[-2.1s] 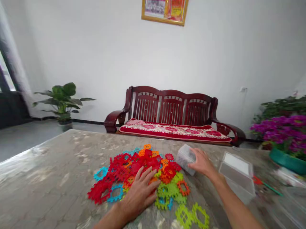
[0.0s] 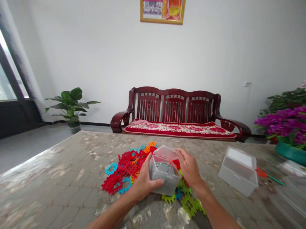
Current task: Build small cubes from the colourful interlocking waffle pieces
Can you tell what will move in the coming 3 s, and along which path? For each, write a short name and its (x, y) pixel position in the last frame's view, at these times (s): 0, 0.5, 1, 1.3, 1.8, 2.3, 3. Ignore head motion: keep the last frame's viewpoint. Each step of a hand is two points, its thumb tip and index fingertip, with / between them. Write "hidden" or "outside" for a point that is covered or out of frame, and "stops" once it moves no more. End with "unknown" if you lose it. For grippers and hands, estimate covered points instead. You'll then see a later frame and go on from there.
small clear plastic box with hinged lid: (164, 176) (161, 173) (159, 165) (158, 152) (157, 149) (158, 148) (152, 137)
bunch of grey waffle pieces: (164, 172) (161, 171) (158, 167) (156, 154) (157, 151) (162, 161) (162, 164)
left hand: (165, 181)/(152, 153) (156, 167)/(154, 159) (153, 164)/(150, 155) (153, 151)/(148, 138) (155, 159)/(158, 140) (156, 161)/(162, 146) (154, 142)/(145, 126)
right hand: (177, 152)/(172, 151) (172, 141)/(170, 141) (179, 147)/(177, 144) (174, 154)/(172, 148) (174, 154)/(174, 146) (174, 157)/(173, 150) (179, 152)/(180, 143)

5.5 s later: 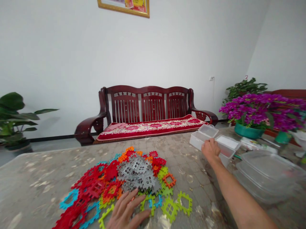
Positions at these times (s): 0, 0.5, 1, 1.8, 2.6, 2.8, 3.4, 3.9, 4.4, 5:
pile of colourful waffle pieces: (122, 186) (122, 186) (122, 186) (122, 186) (122, 186) (122, 186) (130, 188) (126, 188) (124, 189) (134, 187)
bunch of grey waffle pieces: (137, 173) (137, 173) (137, 173) (141, 173) (154, 162) (139, 160) (119, 181) (119, 185) (121, 190) (137, 194)
left hand: (141, 221)/(147, 212) (141, 226)/(146, 197) (138, 214)/(141, 184) (142, 202)/(139, 169) (152, 174)/(153, 160) (139, 172)/(141, 161) (103, 181)/(97, 170) (107, 180)/(100, 164) (110, 169)/(113, 162) (128, 227)/(129, 174)
right hand: (204, 144)/(206, 144) (170, 158)/(169, 153) (170, 161)/(168, 157) (151, 156)/(150, 155) (158, 155)/(155, 156) (149, 153)/(148, 156) (134, 150)/(137, 144) (129, 163)/(128, 151) (126, 165)/(122, 157) (155, 155)/(156, 149)

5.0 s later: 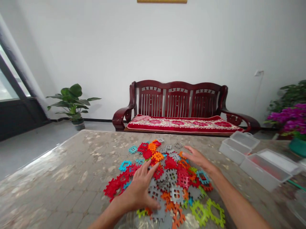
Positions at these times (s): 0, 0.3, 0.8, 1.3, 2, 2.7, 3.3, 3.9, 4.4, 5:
pile of colourful waffle pieces: (163, 178) (163, 179) (161, 177) (163, 176) (159, 177) (157, 175) (159, 177) (156, 177) (160, 175) (157, 176)
bunch of grey waffle pieces: (165, 184) (167, 188) (170, 175) (164, 163) hidden hidden hidden hidden hidden hidden
left hand: (158, 210)/(158, 165) (157, 213)/(164, 177) (161, 182)/(166, 168) (160, 153)/(158, 148) outside/(186, 195) (173, 191)/(178, 184) (130, 181)/(123, 161) (138, 164)/(140, 159) (190, 191)/(191, 181) (216, 214)/(209, 193)
right hand: (182, 153)/(182, 148) (173, 160)/(172, 152) (170, 160)/(167, 152) (176, 150)/(171, 142) (199, 173)/(199, 165) (175, 162)/(172, 155) (176, 153)/(178, 148) (163, 159)/(162, 151) (195, 158)/(193, 156) (201, 164)/(199, 160)

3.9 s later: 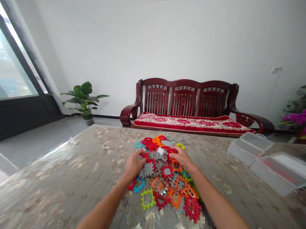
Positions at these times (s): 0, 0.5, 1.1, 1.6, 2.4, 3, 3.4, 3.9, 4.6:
pile of colourful waffle pieces: (162, 172) (165, 171) (162, 172) (153, 168) (136, 163) (128, 158) (128, 158) (137, 151) (126, 165)
left hand: (145, 159)/(146, 154) (196, 188)/(198, 178) (223, 213)/(216, 192) (191, 217)/(194, 196) (130, 218)/(147, 200) (109, 200)/(125, 188) (161, 137)/(162, 131) (170, 138)/(168, 134) (150, 144)/(151, 141)
right hand: (169, 155)/(168, 148) (202, 157)/(200, 155) (208, 163)/(205, 159) (180, 173)/(176, 163) (148, 182)/(147, 171) (160, 161)/(157, 155) (179, 144)/(181, 139) (176, 145)/(178, 142) (158, 152)/(161, 147)

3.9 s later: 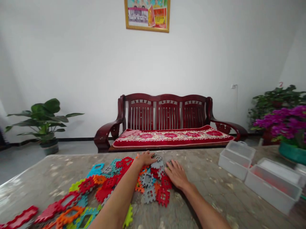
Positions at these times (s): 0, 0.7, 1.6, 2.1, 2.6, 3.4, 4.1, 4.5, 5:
pile of colourful waffle pieces: (115, 186) (84, 224) (82, 220) outside outside outside outside (51, 228) outside
left hand: (157, 160)/(155, 154) (133, 172)/(134, 168) (129, 166)/(129, 161) (114, 166)/(117, 162) outside outside (112, 161)/(112, 156) (111, 167)/(113, 161) (139, 166)/(138, 158)
right hand: (165, 168)/(167, 163) (143, 183)/(147, 173) (128, 194)/(133, 180) (116, 205)/(126, 184) outside/(123, 195) outside/(97, 214) (140, 205)/(141, 192) (136, 209)/(136, 199) (153, 187)/(149, 182)

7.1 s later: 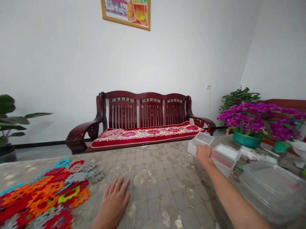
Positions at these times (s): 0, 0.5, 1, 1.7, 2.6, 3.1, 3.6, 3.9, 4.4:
pile of colourful waffle pieces: (41, 197) (41, 197) (41, 197) (41, 197) outside outside outside outside outside
left hand: (126, 194)/(128, 181) (126, 194)/(129, 181) (126, 193)/(129, 181) (129, 195)/(131, 182) (90, 172)/(89, 166) (115, 179)/(114, 168) (98, 190)/(103, 175) (84, 202)/(89, 190) (126, 176)/(120, 172)
right hand: (201, 150)/(198, 150) (200, 149)/(200, 144) (212, 156)/(207, 151) (159, 181)/(157, 174) stops

